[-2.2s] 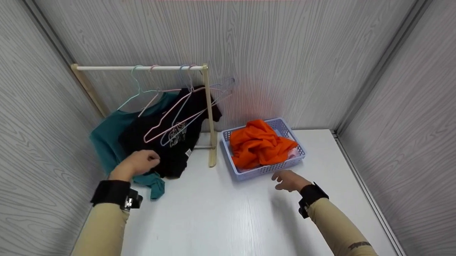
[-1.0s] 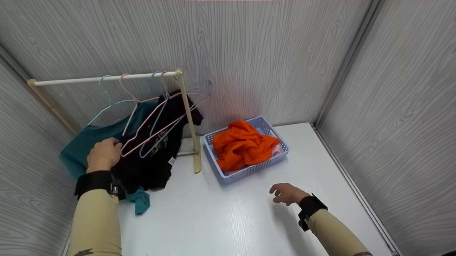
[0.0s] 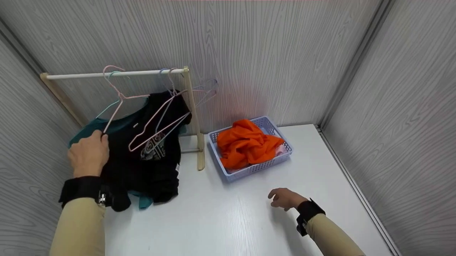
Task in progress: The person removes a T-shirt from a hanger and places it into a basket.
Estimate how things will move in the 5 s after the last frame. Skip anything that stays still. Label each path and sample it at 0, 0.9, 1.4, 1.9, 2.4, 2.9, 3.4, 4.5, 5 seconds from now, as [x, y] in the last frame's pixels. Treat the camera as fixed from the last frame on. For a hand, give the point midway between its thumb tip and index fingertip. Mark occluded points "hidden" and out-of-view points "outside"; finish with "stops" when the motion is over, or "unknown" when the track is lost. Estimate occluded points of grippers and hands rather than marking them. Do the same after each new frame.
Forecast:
black T-shirt: [146, 155] [135, 188] [135, 190] [149, 186] [202, 183] [214, 184] [219, 186] [224, 189] [219, 197]
pink hanger: [123, 100] [118, 159] [112, 164] [137, 165] [184, 147] [220, 144] [218, 147] [203, 146] [219, 139]
left hand: [100, 136] [88, 190] [82, 194] [106, 183] [149, 162] [181, 156] [208, 152] [195, 149] [212, 145]
right hand: [268, 199] [263, 203] [262, 203] [256, 192] [246, 161] [251, 155] [253, 154] [263, 163] [238, 175]

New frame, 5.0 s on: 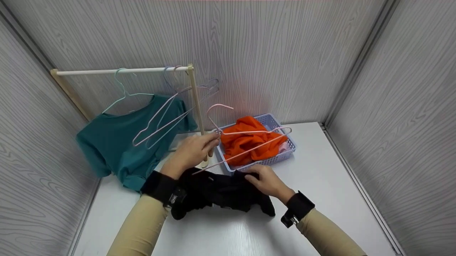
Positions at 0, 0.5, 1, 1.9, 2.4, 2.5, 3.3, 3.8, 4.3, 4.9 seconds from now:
black T-shirt: [222, 192] [218, 196] [217, 213] [213, 204] [213, 204] [213, 204] [213, 204] [213, 204] [209, 206] [226, 209]
pink hanger: [222, 135] [234, 130] [235, 129] [171, 121] [164, 106] [168, 101] [181, 95] [185, 91] stops
left hand: [216, 141] [230, 137] [231, 137] [166, 127] [158, 109] [161, 104] [174, 99] [179, 133] [185, 169] [185, 179]
right hand: [241, 171] [219, 179] [200, 194] [252, 192] [256, 194] [257, 194] [264, 200] [243, 191] [221, 214] [231, 196]

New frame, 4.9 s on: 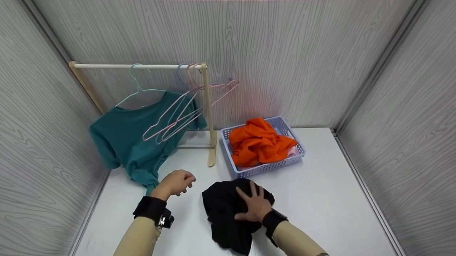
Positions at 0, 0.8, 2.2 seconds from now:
black T-shirt: [231, 210] [234, 204] [251, 151]
left hand: [192, 177] [194, 178] [191, 187]
right hand: [236, 197] [245, 191] [261, 153]

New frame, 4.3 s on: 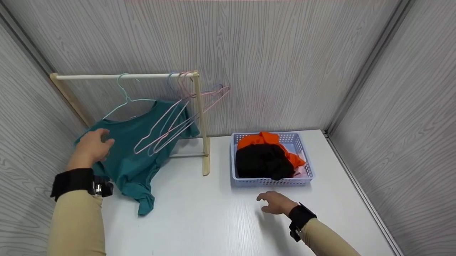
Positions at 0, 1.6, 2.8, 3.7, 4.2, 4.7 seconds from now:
teal T-shirt: [128, 148] hidden [129, 155] [129, 190] [176, 185] [213, 181]
mint green hanger: [128, 102] hidden [108, 109] [123, 169] [170, 160] [216, 148]
right hand: [258, 201] [265, 208] [259, 213] [255, 215] [243, 183] [254, 162]

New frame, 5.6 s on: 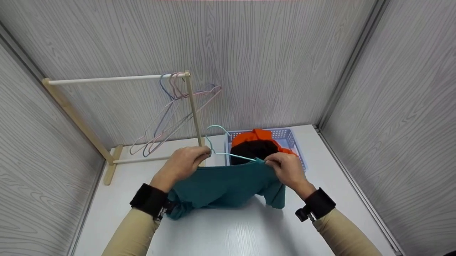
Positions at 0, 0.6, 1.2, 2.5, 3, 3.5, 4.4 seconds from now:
teal T-shirt: [224, 185] [223, 188] [216, 206] [213, 208] stops
mint green hanger: [214, 153] [205, 149] [229, 140] [156, 119] [172, 100] [178, 98] [179, 98]
left hand: [206, 153] [198, 152] [221, 142] [150, 123] [165, 104] [168, 101] [174, 98]
right hand: [263, 158] [265, 163] [234, 181] [255, 196] [260, 197] [263, 198] [262, 201]

